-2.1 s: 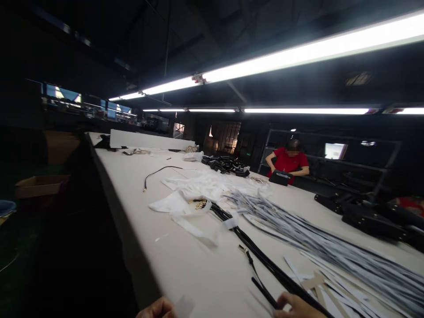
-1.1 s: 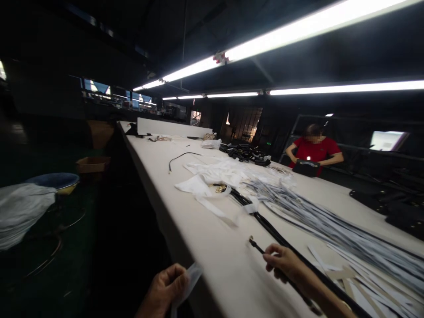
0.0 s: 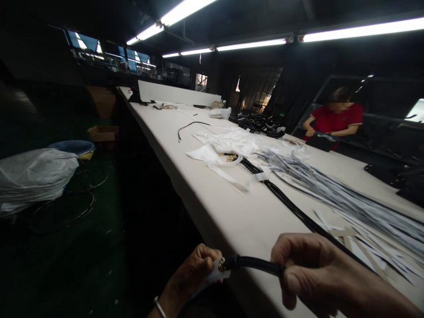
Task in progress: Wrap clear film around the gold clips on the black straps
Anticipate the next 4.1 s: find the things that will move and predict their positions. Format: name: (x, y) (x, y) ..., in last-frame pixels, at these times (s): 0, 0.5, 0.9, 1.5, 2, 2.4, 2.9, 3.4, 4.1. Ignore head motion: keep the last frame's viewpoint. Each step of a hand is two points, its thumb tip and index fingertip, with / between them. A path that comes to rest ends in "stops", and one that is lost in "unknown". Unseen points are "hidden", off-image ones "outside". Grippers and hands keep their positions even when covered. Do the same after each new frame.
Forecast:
black strap with gold clips: (268, 267) (265, 258) (260, 267) (260, 262) (254, 255) (255, 259) (251, 255) (252, 259) (257, 268)
clear film sleeve: (212, 276) (206, 279) (219, 280) (230, 260) (235, 259) (236, 262) (233, 255) (229, 283) (224, 292)
left hand: (209, 261)/(218, 272) (206, 258)/(216, 273) (226, 271)/(232, 279) (229, 257)/(232, 259) (243, 263)/(240, 250) (238, 265)/(235, 268) (235, 257)/(235, 257) (247, 266)/(245, 268) (245, 279)/(251, 273)
right hand: (277, 275)/(279, 281) (271, 270)/(278, 274) (276, 272)/(273, 271) (271, 271)/(265, 270) (257, 264)/(250, 259) (262, 268)/(256, 265) (260, 266)/(253, 263) (266, 259)/(261, 267) (271, 278)/(265, 275)

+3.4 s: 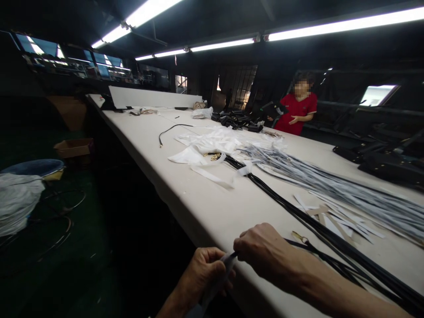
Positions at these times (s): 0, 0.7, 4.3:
black strap with gold clips: (236, 254) (241, 262) (210, 75)
clear film sleeve: (215, 284) (211, 295) (120, 239)
left hand: (230, 263)/(231, 265) (231, 276)/(236, 269) (123, 215)/(131, 208)
right hand: (248, 252)/(244, 261) (254, 269)/(249, 268) unknown

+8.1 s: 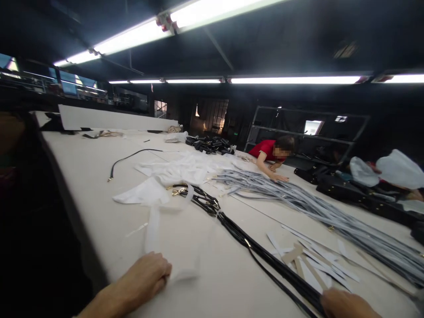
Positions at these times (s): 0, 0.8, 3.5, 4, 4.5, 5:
bundle of black straps: (278, 265) (268, 251) (246, 261) stops
black strap with gold clips: hidden hidden (212, 210) (219, 222) (226, 267) (229, 280)
clear film sleeve: (174, 276) (127, 317) hidden hidden outside outside
left hand: (158, 280)/(163, 287) (240, 317)/(238, 316) unknown
right hand: (332, 317)/(324, 316) (228, 231)/(232, 230) (210, 218)/(209, 213) (217, 221)/(220, 230) (230, 272)/(230, 263) (223, 280)/(226, 292)

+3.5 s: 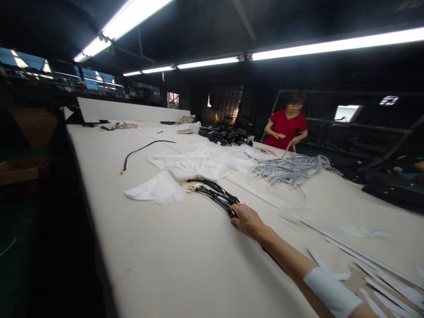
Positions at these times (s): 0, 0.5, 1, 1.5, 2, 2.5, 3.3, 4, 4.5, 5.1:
black strap with gold clips: (233, 212) (247, 234) (259, 295) outside hidden hidden hidden hidden hidden hidden
right hand: (231, 222)/(230, 216) (246, 232)/(248, 243) (266, 306)/(263, 288) outside unknown

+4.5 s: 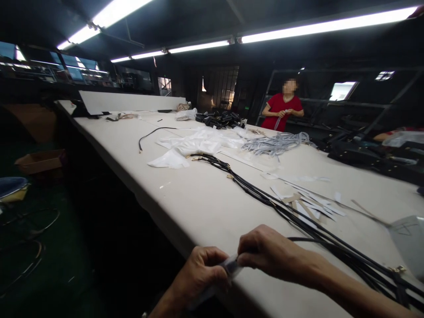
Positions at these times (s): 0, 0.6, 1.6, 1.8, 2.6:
black strap with gold clips: (258, 247) (264, 253) (242, 225) (218, 210) (109, 104)
clear film sleeve: (227, 269) (220, 267) hidden hidden (95, 248)
left hand: (227, 278)/(233, 271) (229, 254)/(225, 264) unknown
right hand: (239, 263)/(240, 266) (244, 263)/(245, 267) (303, 207)/(313, 213) (287, 173)/(299, 181) unknown

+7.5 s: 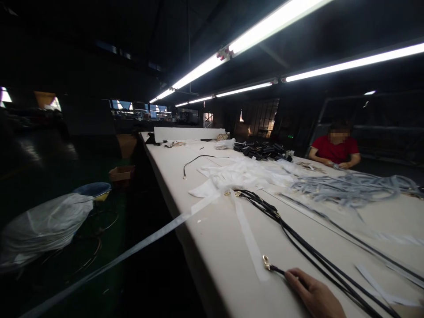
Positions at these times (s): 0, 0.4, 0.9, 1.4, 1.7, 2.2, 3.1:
black strap with gold clips: (291, 277) (294, 273) outside outside outside outside outside
right hand: (286, 272)/(285, 279) (290, 268)/(292, 280) (320, 317)/(301, 300) outside outside (320, 316)/(300, 309) outside

